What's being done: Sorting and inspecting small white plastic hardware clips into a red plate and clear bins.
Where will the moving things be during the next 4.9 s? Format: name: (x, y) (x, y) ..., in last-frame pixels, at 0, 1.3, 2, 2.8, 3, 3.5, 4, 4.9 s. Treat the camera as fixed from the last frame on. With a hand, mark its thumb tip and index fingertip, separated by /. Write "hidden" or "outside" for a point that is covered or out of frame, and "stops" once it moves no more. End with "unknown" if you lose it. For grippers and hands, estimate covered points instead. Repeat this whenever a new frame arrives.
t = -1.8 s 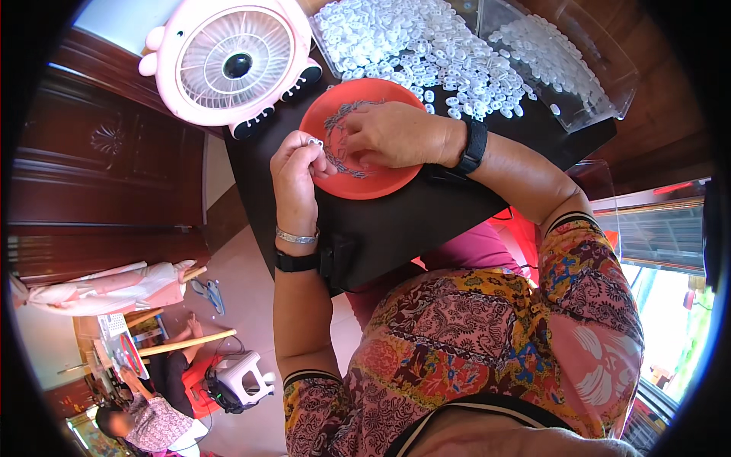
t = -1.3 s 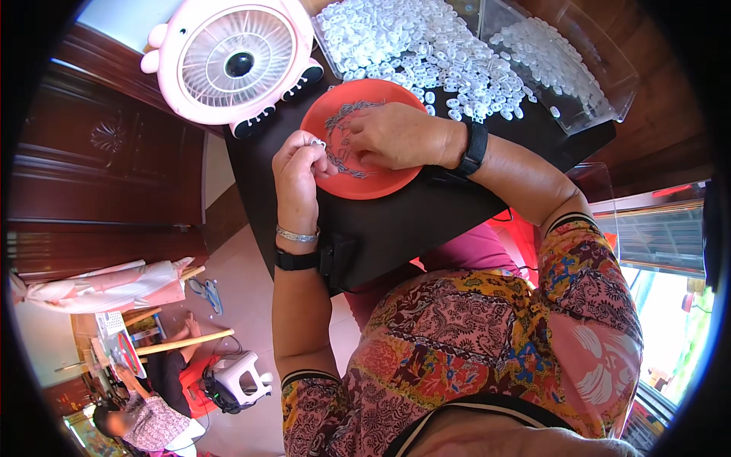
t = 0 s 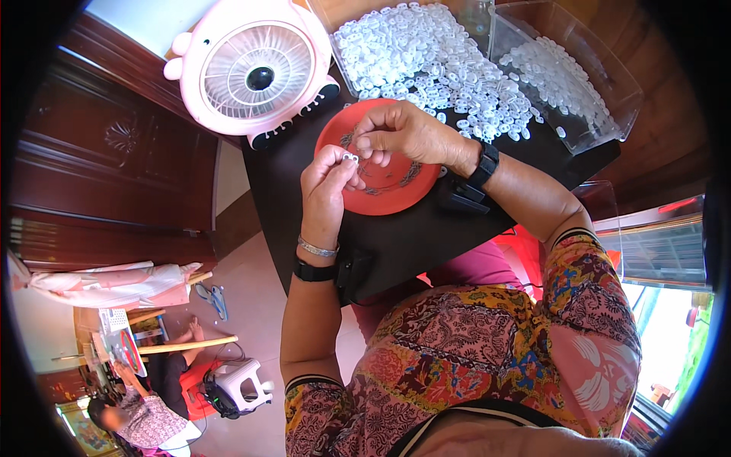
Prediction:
small white plastic clip base: (351, 158) hidden (355, 160) (356, 160) (368, 165) (347, 158) stops
oval white plastic clip cover: hidden hidden hidden (364, 133) (357, 143) (356, 144) (354, 145) (354, 156)
right hand: (360, 144)/(359, 148) (364, 156)/(367, 156) (409, 91)/(413, 90) (369, 133)/(355, 130) (361, 138)/(354, 140) (361, 140)/(359, 140) (362, 141)/(356, 140) (362, 173)/(357, 155)

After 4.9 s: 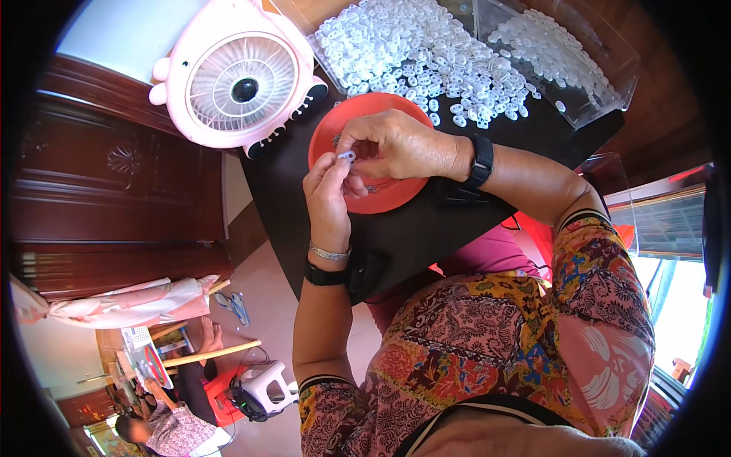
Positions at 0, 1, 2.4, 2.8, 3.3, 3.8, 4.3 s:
small white plastic clip base: hidden hidden hidden (367, 125) (338, 154) (335, 155) (347, 157)
right hand: (357, 171)/(350, 155) (357, 175)/(357, 162) (405, 78)/(404, 77) (369, 121)/(377, 124) (363, 144)/(363, 142) (378, 156)/(371, 152) (367, 136)/(359, 134)

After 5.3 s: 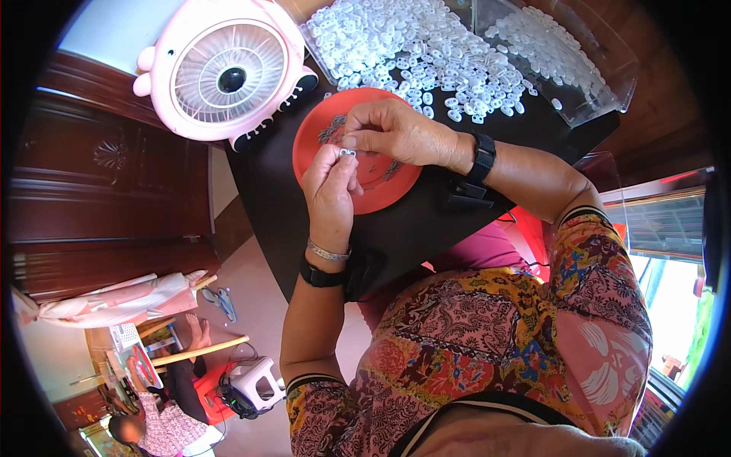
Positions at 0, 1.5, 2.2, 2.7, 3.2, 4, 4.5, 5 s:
small white plastic clip base: (347, 153) (341, 152) (330, 147) (343, 152) stops
thin metal pin: (346, 146) (343, 145) (329, 140) (343, 145) (344, 145) (345, 147) (346, 146) hidden
left hand: (348, 155)/(356, 167) (338, 155)/(348, 164) (325, 151)/(341, 156) (339, 153)/(350, 163) stops
right hand: (346, 144)/(350, 149) (379, 87)/(377, 84) (352, 142)/(342, 142) (350, 128)/(341, 129) (352, 132)/(342, 131) (352, 133)/(342, 133) (352, 136)/(344, 136) (352, 150)/(343, 145)

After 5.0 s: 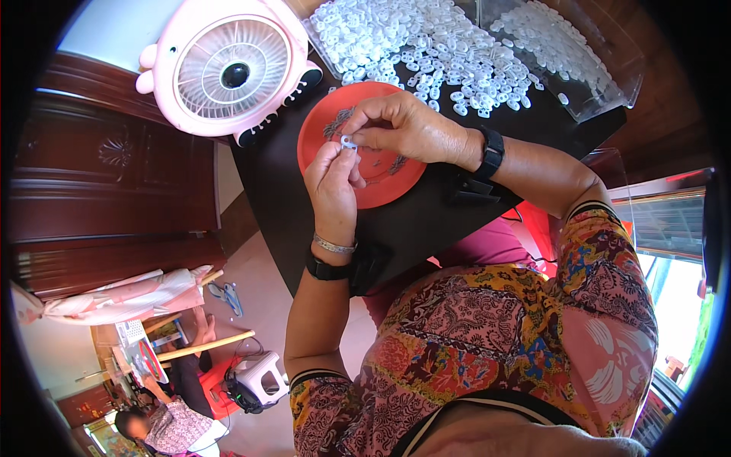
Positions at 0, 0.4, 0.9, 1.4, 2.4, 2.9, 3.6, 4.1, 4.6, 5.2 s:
small white plastic clip base: (348, 146) (349, 146) (353, 151) (356, 150) (363, 98) hidden hidden hidden hidden hidden
oval white plastic clip cover: (347, 141) (350, 142) (353, 148) (357, 148) (363, 97) hidden hidden hidden hidden hidden
small white plastic clip base: hidden hidden hidden hidden hidden hidden hidden hidden (378, 101) (335, 144)
right hand: (357, 144)/(348, 139) (361, 160)/(349, 141) (358, 163)/(350, 142) (361, 162)/(353, 149) (376, 102)/(352, 87) (388, 70)/(373, 51) (424, 54)/(419, 48) (414, 80)/(414, 77) (384, 103)/(381, 97) (370, 154)/(364, 145)

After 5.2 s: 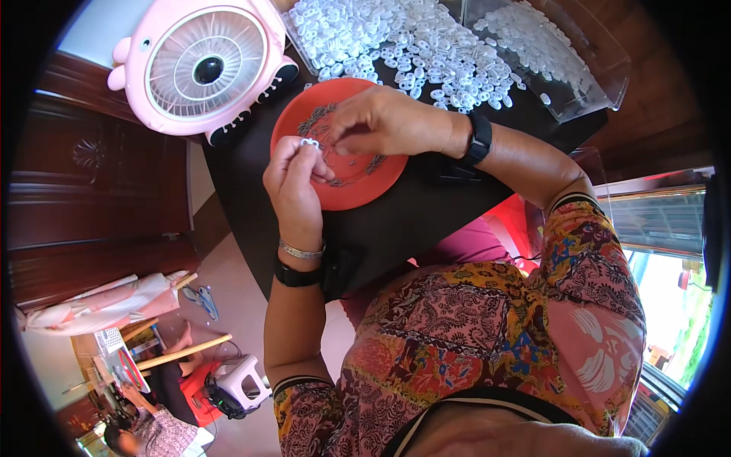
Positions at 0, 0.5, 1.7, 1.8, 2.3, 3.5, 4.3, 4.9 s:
small white plastic clip base: (310, 143) (305, 143) (327, 145) (328, 145) (335, 147) (336, 146) (335, 148) (322, 146)
left hand: (310, 145)/(319, 154) (303, 146)/(314, 152) (323, 148)/(336, 147) (325, 148)/(336, 150) (335, 149)/(340, 158) (337, 149)/(339, 158) (336, 151)/(340, 161) (318, 148)/(329, 156)
right hand: (346, 153)/(340, 144) (357, 160)/(354, 149) (340, 141)/(338, 141) (341, 141)/(341, 139) (339, 137)/(346, 137) (340, 138)/(342, 137) (339, 142)/(343, 143) (379, 62)/(376, 57)

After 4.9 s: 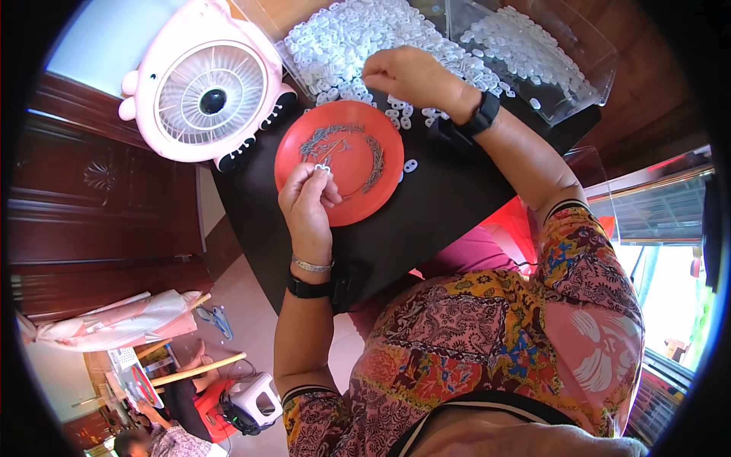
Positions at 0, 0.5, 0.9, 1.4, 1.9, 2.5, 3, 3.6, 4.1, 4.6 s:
oval white plastic clip cover: hidden hidden (376, 98) (333, 161) stops
right hand: (371, 83)/(369, 79) (396, 80)/(395, 81) (384, 94)/(376, 90) (339, 158)/(334, 156) (340, 156)/(338, 155) (337, 149)/(333, 150) (339, 155)/(331, 152) stops

